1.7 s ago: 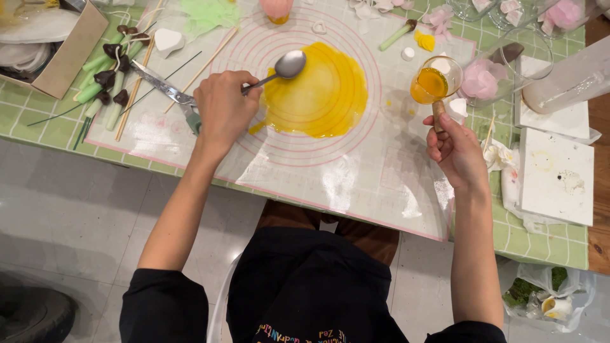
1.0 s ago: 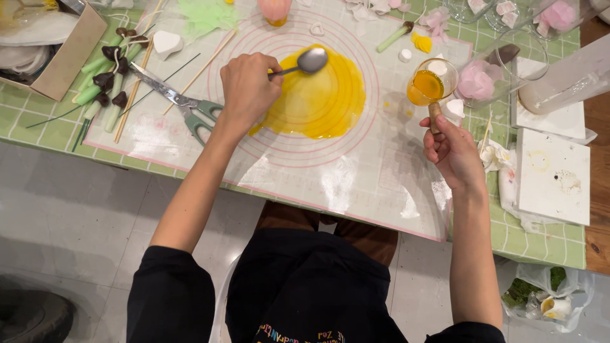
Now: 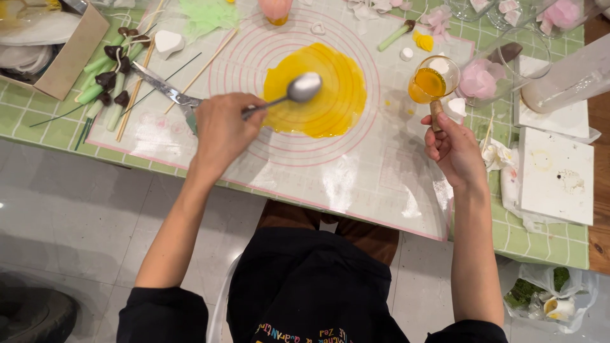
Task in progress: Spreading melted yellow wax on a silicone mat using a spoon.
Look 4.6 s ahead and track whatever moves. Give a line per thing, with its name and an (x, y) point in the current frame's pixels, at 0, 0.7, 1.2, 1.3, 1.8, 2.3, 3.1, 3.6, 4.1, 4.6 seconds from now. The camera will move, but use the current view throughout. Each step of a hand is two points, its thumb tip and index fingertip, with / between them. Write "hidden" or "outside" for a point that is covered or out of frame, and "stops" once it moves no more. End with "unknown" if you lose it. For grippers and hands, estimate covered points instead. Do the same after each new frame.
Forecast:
metal spoon: (282, 99) (251, 93) (268, 107) (268, 101) (275, 79) (282, 78) (311, 74) (531, 123) (554, 176) (518, 170)
glass wax cup with wooden handle: (434, 81) (432, 80) (431, 82) (431, 82) (431, 82) (431, 85) (485, 107) outside outside (571, 154)
left hand: (262, 112)/(259, 103) (237, 109)/(234, 100) (251, 123)/(249, 116) (249, 117)/(247, 108) (254, 93)/(249, 97) (259, 90)/(258, 86) (269, 88)/(271, 87) (479, 123)/(481, 116) (494, 181)/(511, 172) (483, 156)/(485, 154)
right hand: (442, 116)/(426, 123) (441, 115)/(424, 123) (441, 117)/(423, 124) (441, 116)/(423, 124) (440, 116)/(423, 125) (440, 118)/(422, 126) (489, 143)/(466, 147) outside/(582, 198) outside/(588, 206) (584, 192)/(552, 190)

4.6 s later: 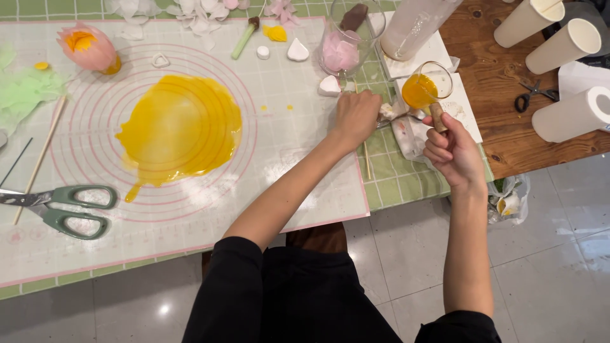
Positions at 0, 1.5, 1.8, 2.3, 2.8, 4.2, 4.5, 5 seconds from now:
glass wax cup with wooden handle: (426, 88) (415, 86) (406, 90) (413, 87) (404, 92) (399, 83) (413, 82) (403, 91)
crumpled white tissue: (388, 110) (369, 96) (369, 89) (372, 94) (378, 106) (385, 113) (372, 100) (382, 94)
left hand: (369, 114)/(371, 112) (366, 98)/(372, 88) (361, 90)/(373, 86) (367, 92)/(361, 87) (379, 97)/(383, 89) (378, 105)/(388, 106) (362, 93)/(372, 90) (378, 92)/(387, 81)
right hand: (448, 116)/(426, 124) (433, 112)/(416, 121) (424, 117)/(406, 125) (433, 117)/(414, 126) (429, 122)/(410, 131) (424, 112)/(406, 123) (437, 110)/(420, 121) (421, 119)/(404, 129)

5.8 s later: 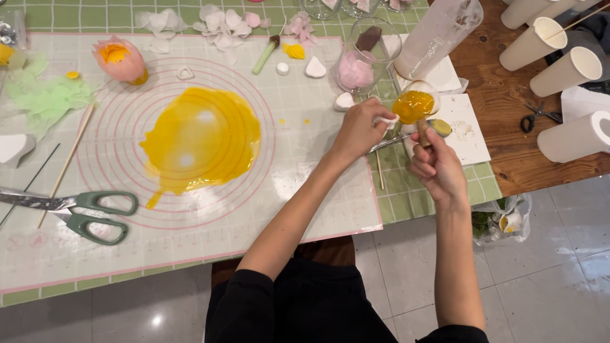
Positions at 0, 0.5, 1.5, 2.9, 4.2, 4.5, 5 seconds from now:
glass wax cup with wooden handle: (417, 104) (464, 98) (450, 104) stops
crumpled white tissue: (387, 120) (373, 122) stops
green wax stem with brown tip and wick: (266, 55) (266, 55) (279, 43) (280, 126) (283, 136) (282, 136) (267, 132)
left hand: (386, 121)/(392, 114) (344, 68)/(348, 60) (273, 14)/(280, 8) (276, 117)/(285, 113) (277, 117)/(285, 118) (279, 116)/(288, 121) (264, 100)/(265, 87)
right hand: (431, 132)/(414, 139) (475, 117)/(455, 126) (466, 118)/(466, 133) (286, 131)/(276, 141) (283, 128)/(270, 135) (283, 129)/(270, 138) (284, 117)/(267, 121)

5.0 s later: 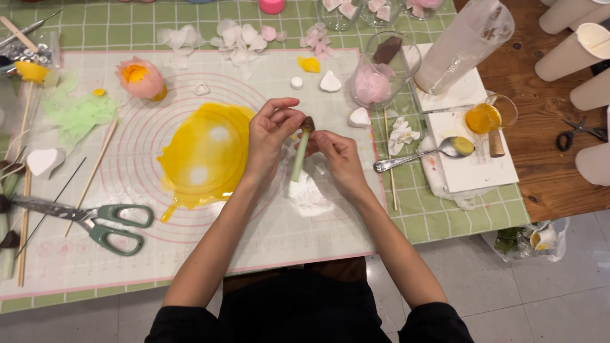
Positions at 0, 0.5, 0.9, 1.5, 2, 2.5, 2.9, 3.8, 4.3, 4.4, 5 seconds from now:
metal spoon: (425, 153) (425, 153) (425, 153) (425, 153) (425, 153) (425, 153) (425, 153) (425, 153) (425, 153) (425, 153) (439, 155)
green wax stem with brown tip and wick: (302, 150) (308, 143) (313, 150) (314, 152) (172, 123) outside (13, 207) (46, 186) (63, 196) stops
left hand: (300, 117)/(301, 104) (306, 121)/(303, 111) (312, 126)/(315, 115) (312, 127)/(317, 122) (139, 89)/(120, 73) outside outside (48, 181)/(22, 166) (94, 169)/(72, 158) (181, 159)/(170, 150) (412, 175)/(420, 169)
right hand: (319, 135)/(301, 138) (317, 131)/(326, 124) (322, 133)/(324, 111) (322, 132)/(324, 117) (355, 120)/(347, 121) (469, 82)/(458, 84) (486, 50)/(477, 64) (478, 60)/(474, 77) (475, 72)/(471, 88) (480, 66)/(473, 81) (566, 118)/(538, 114)

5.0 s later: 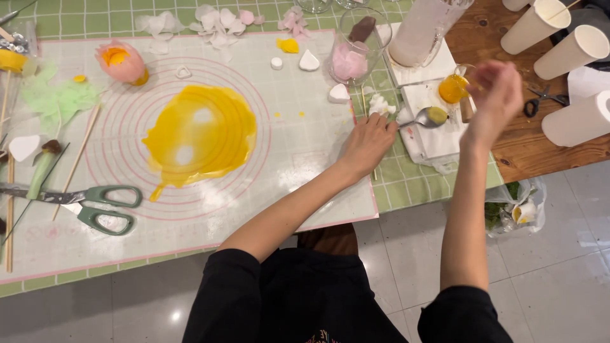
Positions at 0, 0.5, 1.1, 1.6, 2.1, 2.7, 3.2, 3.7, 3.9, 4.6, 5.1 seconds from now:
metal spoon: (407, 124) (332, 112) (124, 126) (113, 130) (117, 131) (119, 129) (129, 133) (178, 155) (166, 149) (198, 145) (162, 127)
glass wax cup with wooden handle: (457, 88) (457, 88) (447, 90) (438, 71) (255, 77) (202, 88) (200, 87) (249, 69) (251, 72) (255, 69) (257, 70)
left hand: (378, 139)/(384, 132) (308, 135)/(300, 132) (110, 156)/(105, 161) (99, 157)/(91, 159) (99, 160)/(88, 161) (100, 159)/(89, 159) (107, 161)/(96, 159) (146, 175)/(145, 168) (136, 162)/(135, 158) (172, 163)/(172, 160) (141, 144)/(139, 141)
right hand: (505, 67)/(483, 69) (527, 115)/(515, 112) (467, 105)/(446, 116) (469, 98)/(456, 101) (285, 97)/(280, 109) (230, 104)/(231, 115) (226, 100)/(227, 114) (272, 87)/(263, 98) (274, 90)/(265, 102) stops

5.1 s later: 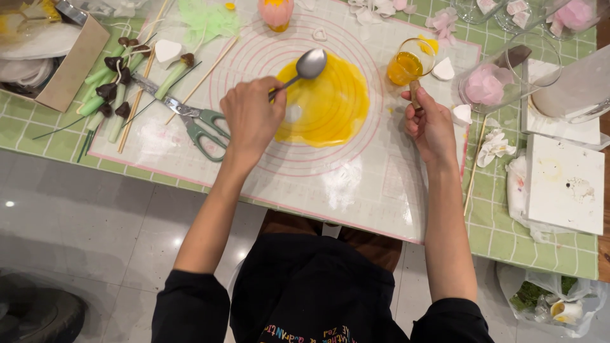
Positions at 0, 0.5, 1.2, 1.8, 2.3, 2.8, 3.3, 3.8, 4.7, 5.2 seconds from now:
metal spoon: (293, 81) (304, 99) (324, 108) (317, 93) (318, 90) (313, 107) (276, 114) (256, 119) (264, 128) (286, 136)
glass wax cup with wooden handle: (411, 63) (409, 64) (409, 64) (410, 66) (409, 66) (408, 66) (406, 67) (395, 65) (359, 69) (385, 60)
left hand: (282, 90)/(281, 87) (291, 101)/(290, 96) (307, 110)/(308, 105) (302, 96)/(301, 93) (305, 97)/(306, 92) (298, 112)/(298, 106) (257, 120)/(254, 114) (241, 131)/(239, 125) (245, 136)/(242, 129) (263, 141)/(261, 134)
right hand: (421, 91)/(404, 96) (420, 91)/(403, 97) (421, 91)/(404, 97) (421, 92)/(404, 98) (420, 92)/(403, 98) (419, 92)/(403, 98) (417, 92)/(400, 98) (407, 93)/(391, 100) (376, 99)/(363, 107) (398, 90)/(382, 98)

